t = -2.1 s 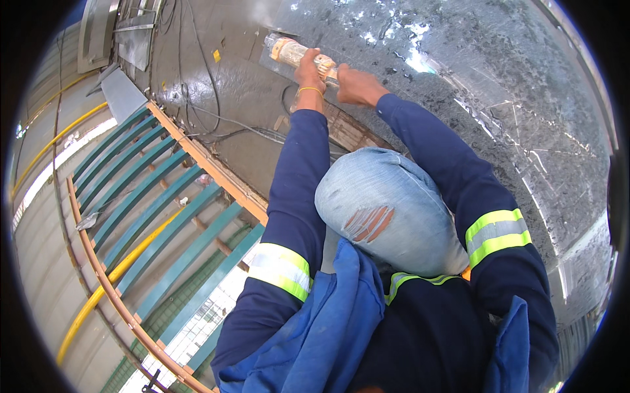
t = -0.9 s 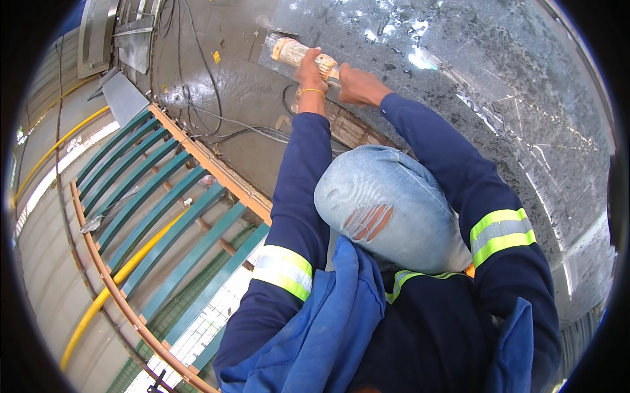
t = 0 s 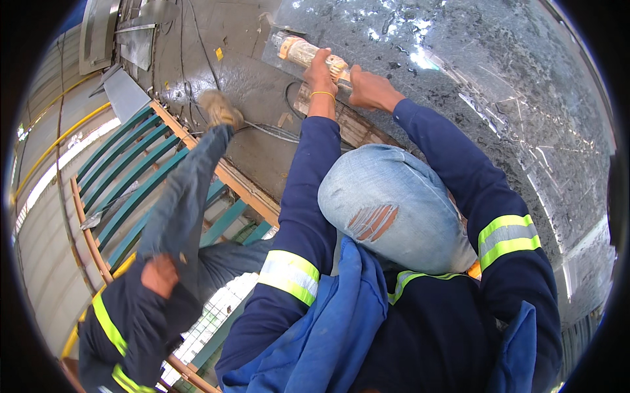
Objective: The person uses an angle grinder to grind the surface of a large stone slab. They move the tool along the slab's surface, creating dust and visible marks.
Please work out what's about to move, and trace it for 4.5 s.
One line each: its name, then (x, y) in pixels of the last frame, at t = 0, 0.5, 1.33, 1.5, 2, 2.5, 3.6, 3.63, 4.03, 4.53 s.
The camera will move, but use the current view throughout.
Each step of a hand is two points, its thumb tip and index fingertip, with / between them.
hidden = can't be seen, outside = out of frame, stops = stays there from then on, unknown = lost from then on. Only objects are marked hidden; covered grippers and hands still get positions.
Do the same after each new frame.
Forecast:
orange and white angle grinder: (307, 56) (297, 48) (309, 52) (311, 55) (286, 60) (297, 59) (293, 91) (295, 91) (315, 76) (320, 59)
left hand: (326, 50)/(323, 53) (316, 42)/(320, 46) (325, 50)/(325, 55) (330, 48)/(329, 51) (291, 49)/(295, 53) (302, 50)/(306, 53) (301, 79)/(304, 79) (304, 79)/(307, 79) (333, 67)/(336, 69) (337, 53)/(335, 57)
right hand: (359, 95)/(360, 81) (345, 82)/(344, 66) (350, 91)/(356, 74) (358, 90)/(363, 71) (484, 263)/(486, 253) (445, 211)/(448, 203) (498, 125)/(492, 114) (470, 114)/(463, 99) (367, 107)/(369, 88) (362, 92)/(369, 77)

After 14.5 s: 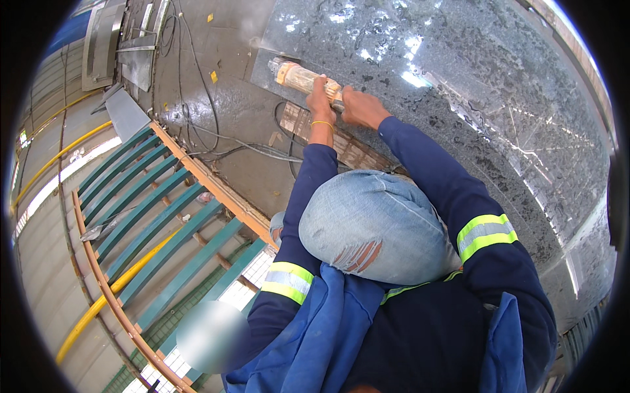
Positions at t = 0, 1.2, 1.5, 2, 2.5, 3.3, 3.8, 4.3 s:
right hand: (350, 111)/(352, 100) (357, 115)/(359, 104) (352, 111)/(354, 100) (355, 114)/(356, 102) (346, 109)/(348, 96) (350, 110)/(351, 98) (355, 114)/(357, 102) (360, 119)/(362, 107)

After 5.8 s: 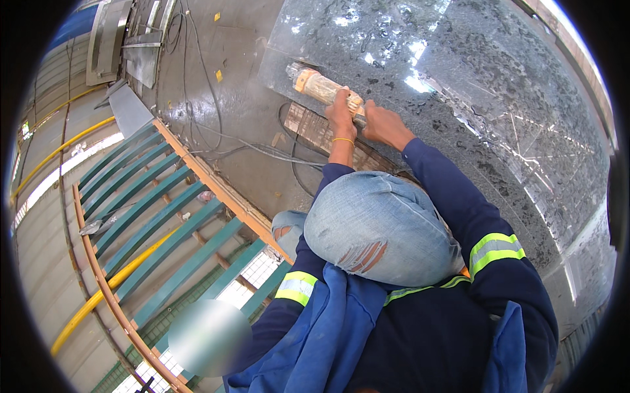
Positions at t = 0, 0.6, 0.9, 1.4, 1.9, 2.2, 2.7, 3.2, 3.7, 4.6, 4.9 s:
left hand: (344, 88)/(346, 90) (342, 86)/(343, 87) (345, 88)/(349, 91) (345, 88)/(346, 90) (340, 84)/(342, 86) (348, 89)/(349, 91) (335, 81)/(336, 83) (348, 90)/(349, 92) (333, 81)/(333, 83) stops
right hand: (370, 126)/(373, 114) (366, 123)/(370, 111) (371, 126)/(374, 113) (370, 125)/(372, 113) (366, 119)/(368, 107) (373, 127)/(376, 115) (359, 116)/(363, 104) (373, 127)/(376, 116) (362, 121)/(365, 107) (361, 128)/(367, 111) (367, 125)/(373, 112)

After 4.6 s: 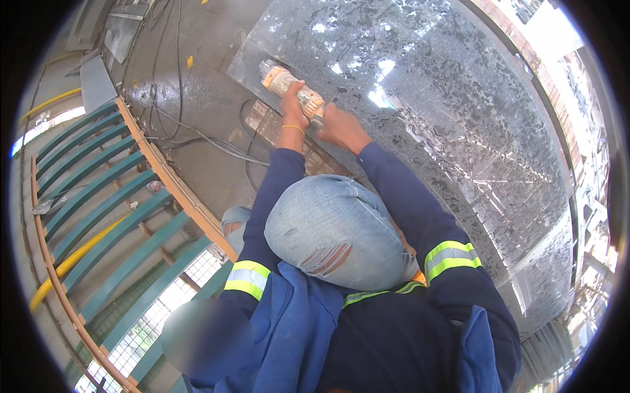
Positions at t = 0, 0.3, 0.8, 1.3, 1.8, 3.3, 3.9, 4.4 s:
orange and white angle grinder: (289, 88) (294, 87) (295, 91) (294, 89) (296, 92) (297, 94) (303, 95) (298, 91)
left hand: (299, 81)/(301, 83) (304, 81)/(305, 83) (304, 83)/(306, 85) (304, 81)/(305, 83) (306, 85)/(306, 86) (311, 86)/(312, 89) (312, 86)/(313, 88) (306, 82)/(308, 84)
right hand: (323, 130)/(331, 115) (328, 128)/(337, 116) (342, 142)/(346, 125) (346, 135)/(347, 128) (349, 142)/(350, 133) (351, 142)/(350, 130) (351, 140)/(352, 132) (347, 137)/(348, 129)

